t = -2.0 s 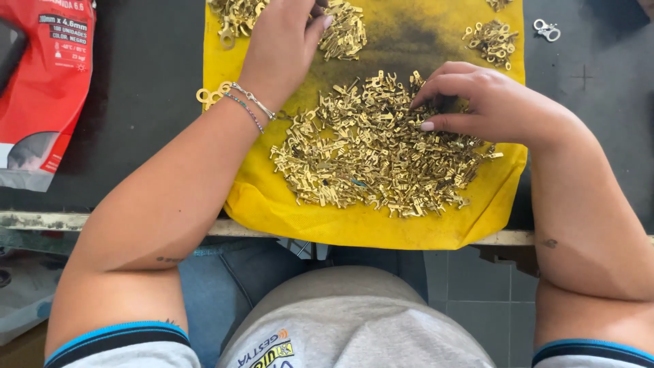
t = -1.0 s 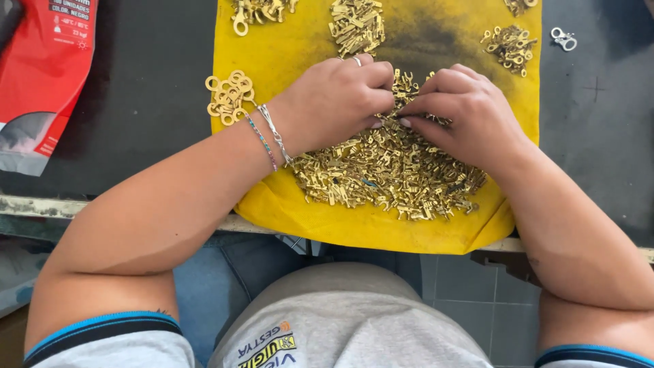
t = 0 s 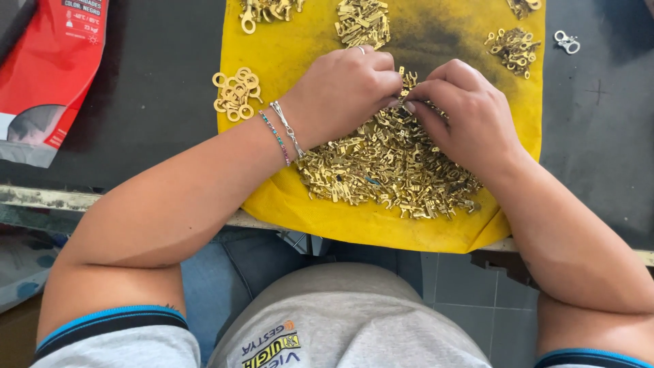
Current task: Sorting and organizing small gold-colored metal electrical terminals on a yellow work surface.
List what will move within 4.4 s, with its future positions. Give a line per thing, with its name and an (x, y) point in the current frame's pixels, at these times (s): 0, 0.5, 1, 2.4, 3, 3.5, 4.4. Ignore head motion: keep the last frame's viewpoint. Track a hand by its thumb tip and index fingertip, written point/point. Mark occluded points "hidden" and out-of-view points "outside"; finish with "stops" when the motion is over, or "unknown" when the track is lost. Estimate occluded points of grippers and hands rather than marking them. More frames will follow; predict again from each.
left hand: (397, 102)/(379, 94) (358, 14)/(342, 9) (354, 26)/(343, 11) (335, 173)/(337, 151) (348, 144)/(347, 138) (360, 141)/(364, 135) (355, 31)/(354, 28)
right hand: (414, 102)/(415, 95) (424, 95)/(424, 68) (421, 105)/(421, 94) (367, 166)/(367, 154) (393, 142)/(393, 134) (399, 142)/(401, 135) (385, 150)/(388, 142)

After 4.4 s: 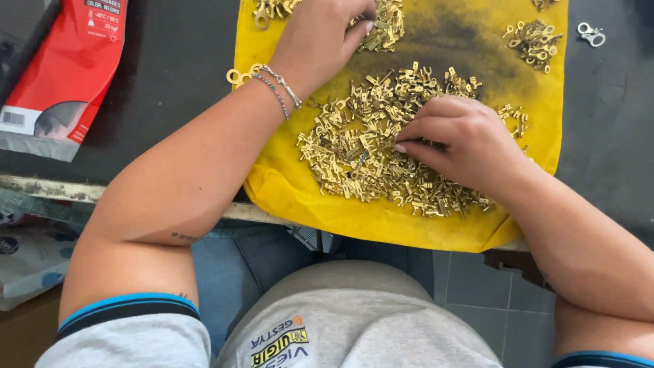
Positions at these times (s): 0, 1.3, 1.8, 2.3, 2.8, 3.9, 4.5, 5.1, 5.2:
small gold terminal: hidden hidden hidden hidden hidden (416, 102) (360, 18) hidden hidden
left hand: (369, 26)/(367, 23) (367, 18)/(364, 21) (360, 147)/(370, 142) (359, 137)/(370, 130) (382, 69)/(390, 54) (413, 102)/(393, 101) (360, 20)/(360, 20) (352, 138)/(354, 133) (356, 133)/(356, 128)
right hand: (397, 147)/(401, 139) (394, 148)/(391, 131) (400, 147)/(394, 135) (388, 167)/(379, 160) (388, 160)/(376, 162) (427, 100)/(425, 92) (432, 95)/(425, 83) (426, 103)/(421, 93) (425, 104)/(420, 94)

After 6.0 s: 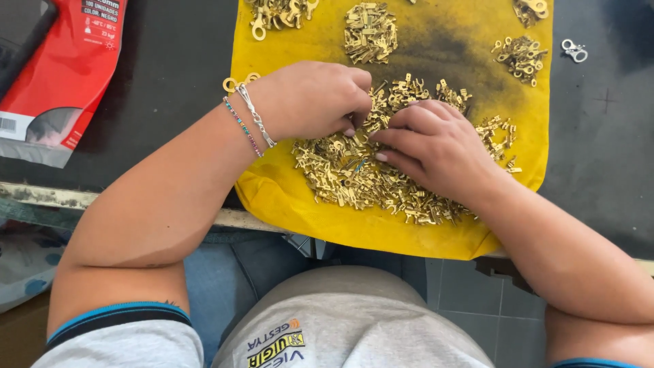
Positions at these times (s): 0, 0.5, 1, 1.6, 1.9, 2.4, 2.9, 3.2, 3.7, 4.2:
left hand: (350, 129)/(351, 128) (353, 122)/(345, 121) (372, 32)/(364, 31) (348, 141)/(352, 138) (358, 150)/(351, 145) (352, 129)/(347, 126) (348, 149)/(351, 146) (368, 83)/(358, 80) (372, 56)/(369, 54) (371, 94)/(365, 89)
right hand: (380, 155)/(376, 136) (367, 149)/(373, 137) (365, 151)/(368, 140) (373, 145)/(374, 135) (372, 145)/(375, 139) (375, 154)/(375, 140) (385, 145)/(390, 131) (427, 102)/(434, 94) (416, 118)/(418, 110) (415, 121)/(416, 110)

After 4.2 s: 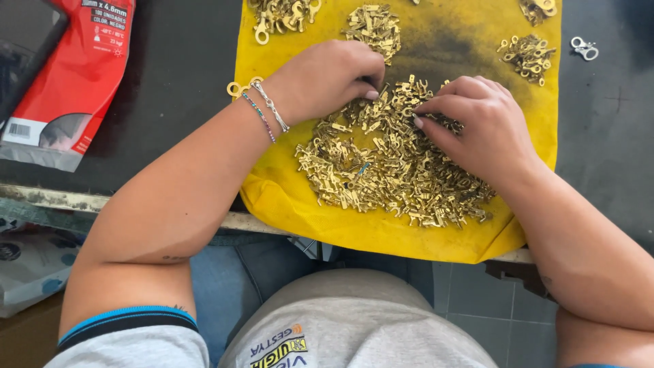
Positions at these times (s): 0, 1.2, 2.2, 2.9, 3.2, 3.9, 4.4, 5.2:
left hand: (374, 96)/(368, 91) (338, 129)/(339, 126) (337, 123)/(339, 113) (310, 162)/(311, 153) (318, 163)/(307, 146) (369, 57)/(362, 54) (359, 38)/(363, 36) (342, 194)/(351, 187)
right hand: (419, 123)/(420, 112) (418, 126)/(418, 113) (418, 126)/(419, 114) (417, 127)/(416, 113) (417, 127)/(416, 113) (416, 128)/(416, 114) (416, 130)/(415, 113) (378, 212)/(371, 194)

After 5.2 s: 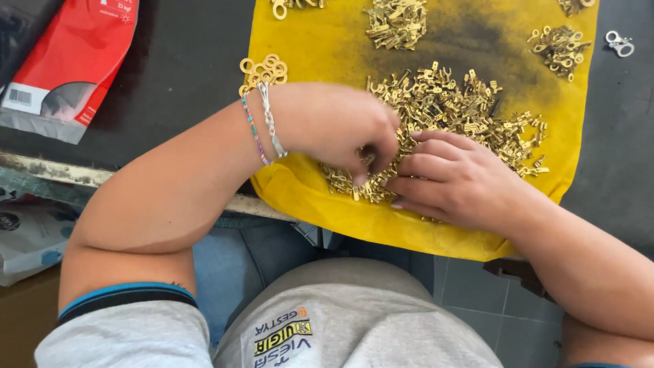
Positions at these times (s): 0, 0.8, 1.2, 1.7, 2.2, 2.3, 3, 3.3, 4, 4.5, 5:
small gold terminal: hidden hidden (414, 141) (421, 118) hidden hidden hidden hidden hidden hidden hidden
left hand: (356, 183)/(366, 176) (365, 171)/(366, 175) (403, 127)/(419, 117) (407, 127)/(420, 112) (403, 29)/(404, 27) (394, 7)/(398, 2) (410, 115)/(406, 107) (374, 181)/(374, 165) (389, 146)/(388, 141) (416, 138)/(414, 132) (421, 138)/(419, 132)
right hand: (393, 203)/(387, 185) (400, 186)/(398, 179) (422, 149)/(424, 142) (435, 120)/(438, 120) (441, 107)/(444, 103) (438, 110)/(442, 107) (392, 189)/(387, 182) (405, 191)/(404, 184) (403, 188)/(404, 170) (415, 150)/(424, 135) (420, 148)/(428, 137)

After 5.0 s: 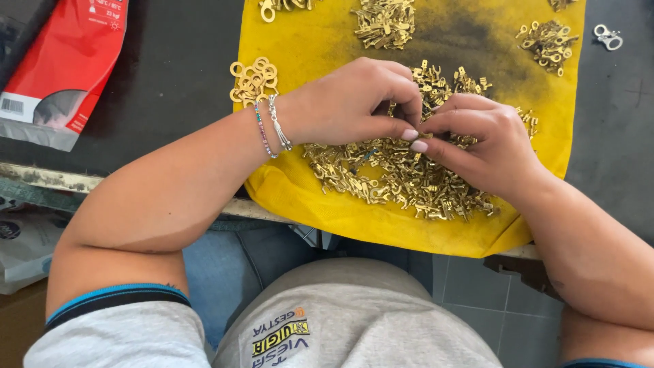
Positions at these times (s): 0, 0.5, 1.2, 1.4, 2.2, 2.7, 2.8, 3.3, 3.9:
left hand: (413, 136)/(411, 131) (416, 138)/(407, 134) outside/(372, 9) outside/(375, 12) (424, 71)/(414, 74) (375, 11)/(375, 5) (379, 52)/(370, 47) (355, 112)/(360, 95) (363, 116)/(370, 101)
right hand: (414, 146)/(421, 135) (417, 140)/(424, 135) (411, 142)/(411, 135) (412, 144)/(417, 134) (446, 95)/(465, 79) (425, 117)/(434, 112) (418, 129)/(424, 119) (403, 182)/(396, 156) (405, 186)/(406, 167)

